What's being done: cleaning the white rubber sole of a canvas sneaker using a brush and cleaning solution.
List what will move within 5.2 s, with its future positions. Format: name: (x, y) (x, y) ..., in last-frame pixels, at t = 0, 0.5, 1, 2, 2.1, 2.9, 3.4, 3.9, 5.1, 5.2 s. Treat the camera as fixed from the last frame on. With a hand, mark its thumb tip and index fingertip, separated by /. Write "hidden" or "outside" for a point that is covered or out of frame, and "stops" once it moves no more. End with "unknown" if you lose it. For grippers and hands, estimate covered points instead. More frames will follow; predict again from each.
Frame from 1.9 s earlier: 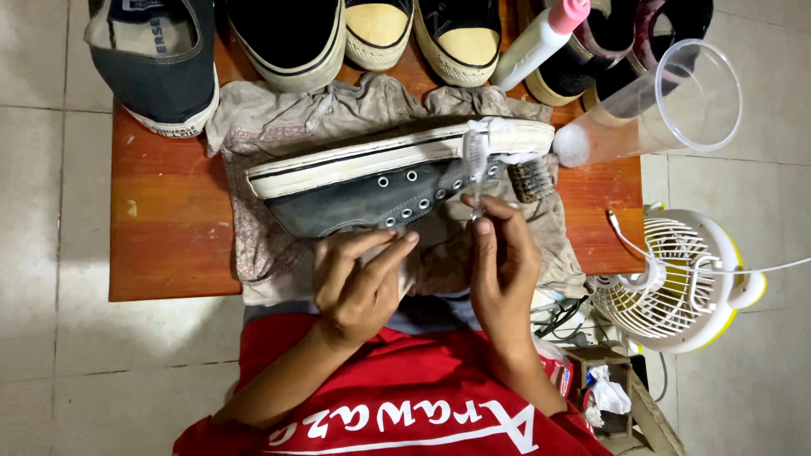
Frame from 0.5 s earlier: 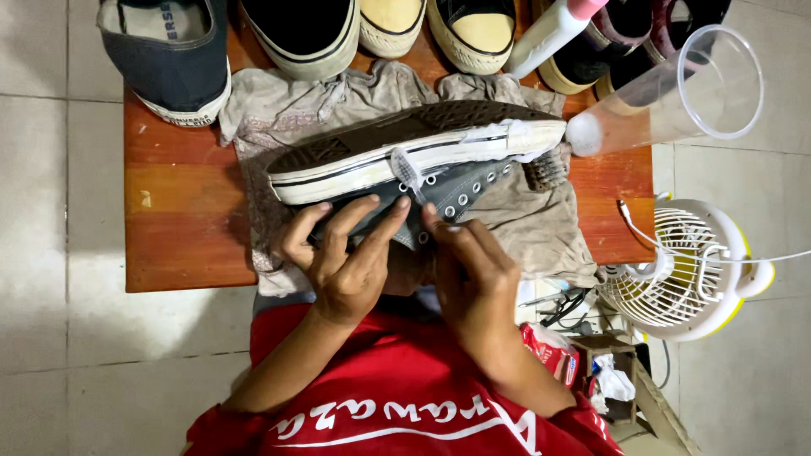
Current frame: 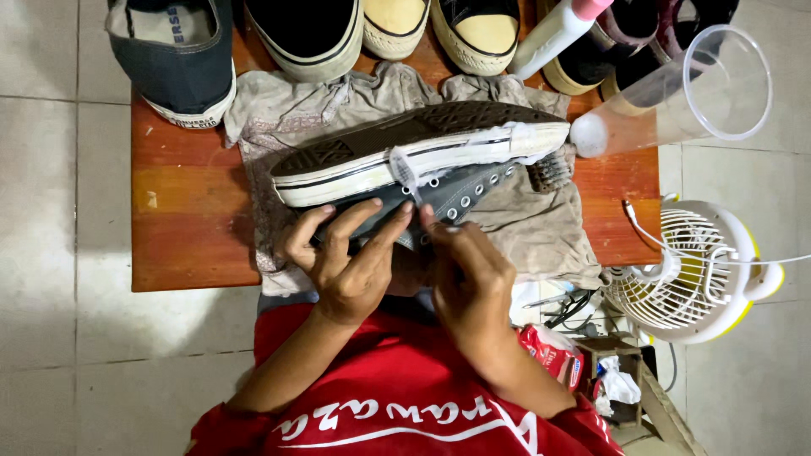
clear toothbrush: (422, 205) (451, 198) (473, 182) (743, 180) (724, 184) (654, 220) (653, 224) (658, 220) (616, 216) (537, 211)
tall clear plastic cup: (678, 103) (678, 103) (678, 103) (709, 113) (709, 127) (680, 189) (682, 195) (675, 196) (678, 157) (678, 157)
left hand: (386, 219)/(413, 216) (383, 223)/(415, 218) (379, 222)/(413, 219) (618, 152)/(708, 113) (622, 166)/(673, 162) (625, 244)/(637, 238) (626, 252)/(637, 247) (621, 249)/(635, 250) (519, 277)/(518, 256) (468, 292)/(454, 276)
right hand: (460, 222)/(443, 227) (477, 210)/(465, 213) (482, 209)/(469, 203) (748, 197)/(766, 186) (734, 210)/(752, 192) (644, 198)/(655, 189) (648, 208)/(650, 196) (639, 218)/(643, 204) (646, 278)/(660, 254) (578, 259)/(583, 240)

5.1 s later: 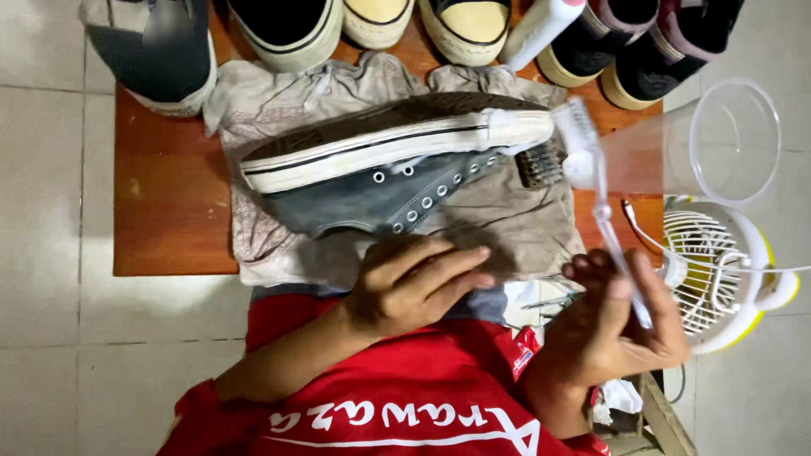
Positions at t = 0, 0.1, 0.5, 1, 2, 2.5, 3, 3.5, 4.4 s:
gray canvas sneaker without laces: (387, 165) (387, 165) (402, 165) (402, 164) (395, 165) (391, 170) (400, 164) stops
clear toothbrush: (604, 218) (523, 211) (435, 206) (417, 192) (451, 197) (417, 210) (421, 208) (459, 193) (485, 188)
left hand: (499, 277)/(496, 255) (449, 290)/(436, 273) (399, 251)/(383, 223) (377, 219)/(400, 238) (340, 229)/(359, 226) (347, 230)/(371, 224) (348, 224)/(373, 226) (356, 222)/(370, 227) (354, 221)/(368, 227)
right hand: (631, 284)/(649, 259) (562, 261)/(570, 242) (444, 241)/(451, 243) (430, 236)/(416, 207) (458, 236)/(447, 208) (428, 253)/(415, 226) (444, 244)/(437, 223) (444, 231)/(439, 213) (465, 227)/(465, 211)

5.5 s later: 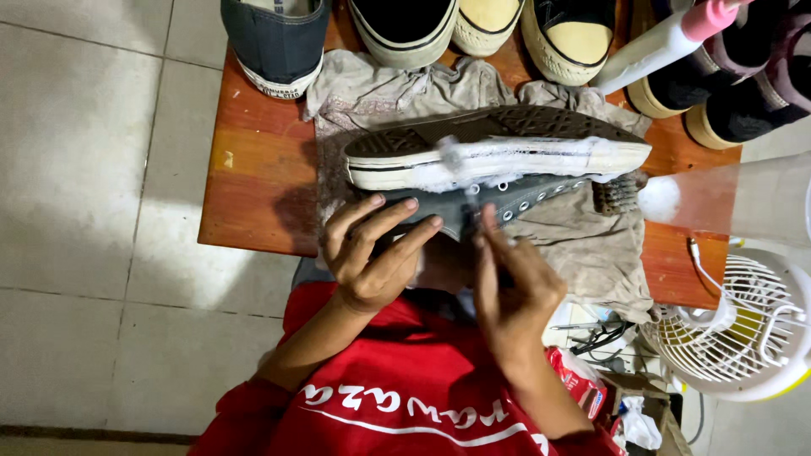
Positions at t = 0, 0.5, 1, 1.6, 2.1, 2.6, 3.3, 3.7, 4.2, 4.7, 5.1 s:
clear toothbrush: (476, 205) (439, 220) (436, 223) (429, 228) (453, 211) (445, 208) (408, 214) (391, 225) (406, 209) (392, 219) (406, 222)
left hand: (418, 222)/(437, 228) (418, 218)/(428, 229) (416, 219)/(418, 234) (417, 219)/(420, 236) (416, 221)/(420, 237) (408, 228)/(416, 243) (402, 239)/(408, 246) (422, 284)/(403, 251) (411, 239)/(410, 245) (400, 252)/(406, 240) (406, 241)/(409, 246)
right hand: (463, 246)/(461, 231) (444, 255)/(441, 239) (458, 249)/(454, 229) (453, 250)/(449, 230) (463, 241)/(462, 218) (453, 244)/(448, 224) (427, 243)/(419, 222) (420, 247)/(415, 219) (428, 236)/(425, 216) (412, 244)/(394, 216) (413, 236)/(399, 211)

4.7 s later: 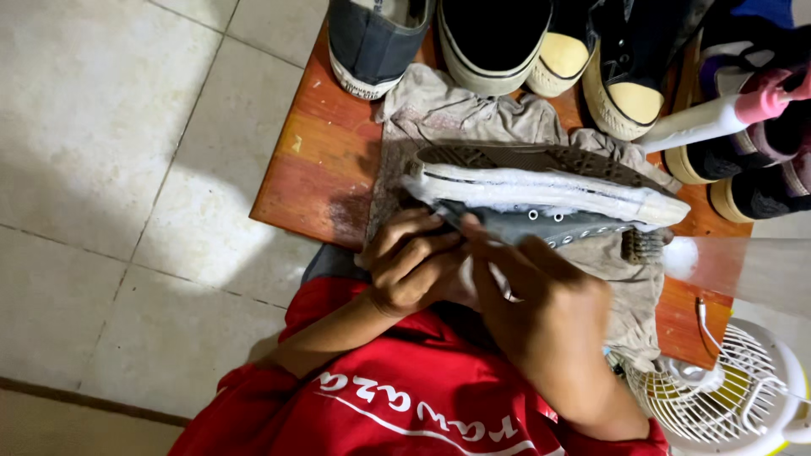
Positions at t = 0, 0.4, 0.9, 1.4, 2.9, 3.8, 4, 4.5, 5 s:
clear toothbrush: (459, 220) (479, 225) (531, 201) (495, 194) (456, 212) (452, 214) (431, 189) (461, 212) (426, 195)
right hand: (473, 248)/(462, 218) (482, 239)/(476, 213) (526, 268)/(538, 208) (524, 213)/(488, 211) (490, 233)/(459, 243) (462, 229)/(461, 235) (463, 214)/(447, 213) (480, 233)/(460, 245) (437, 211)/(438, 224)

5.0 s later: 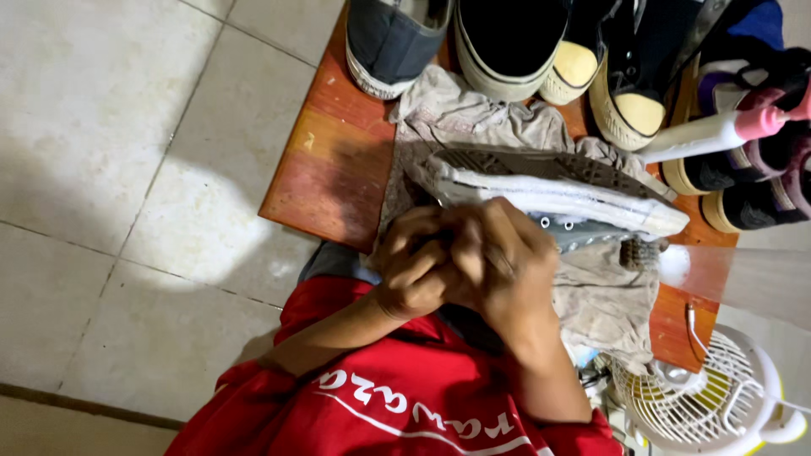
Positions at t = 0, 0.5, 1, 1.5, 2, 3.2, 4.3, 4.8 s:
clear toothbrush: (451, 203) (482, 220) (460, 204) (487, 212) (463, 217) (461, 209) (455, 209) (487, 224)
left hand: (478, 267)/(472, 260) (481, 256)/(479, 260) (476, 261)/(473, 263) (486, 256)/(480, 258) (473, 260)/(471, 259) (480, 268)/(478, 259) (475, 268)/(470, 259) (495, 272)/(481, 253)
right hand: (465, 220)/(459, 231) (516, 250)/(487, 255) (476, 215)/(471, 231) (520, 238)/(488, 244) (466, 226)/(474, 245) (490, 231)/(471, 238) (473, 225)/(457, 236) (517, 250)/(488, 254)

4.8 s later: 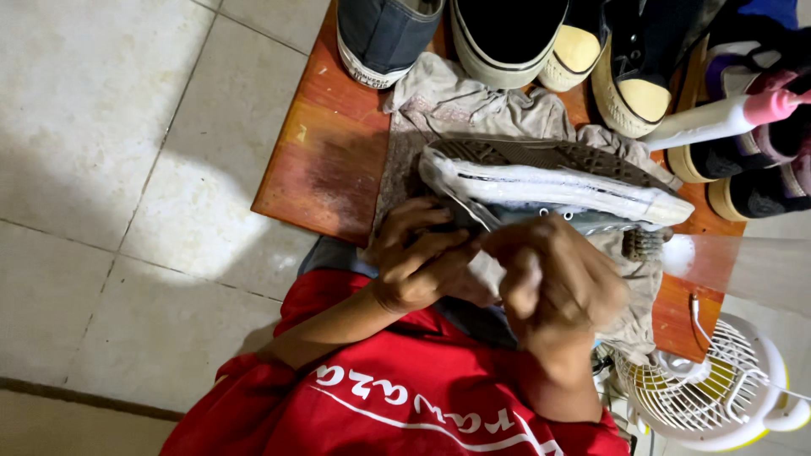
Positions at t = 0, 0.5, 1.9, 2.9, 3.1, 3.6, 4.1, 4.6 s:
clear toothbrush: (485, 220) (448, 199) (469, 213) (476, 231) (477, 220) (499, 233) (486, 213) (485, 220)
left hand: (495, 269)/(480, 250) (471, 262)/(466, 255) (475, 253)/(471, 258) (489, 254)/(481, 261) (482, 251)/(480, 255) (480, 250)/(478, 254) (481, 244)/(475, 255) (481, 240)/(471, 258)
right hand: (516, 247)/(486, 251) (467, 217)/(455, 227) (483, 226)/(479, 241) (501, 248)/(481, 250) (524, 246)/(487, 248) (555, 268)/(505, 263) (570, 240)/(512, 241) (548, 248)/(499, 246)

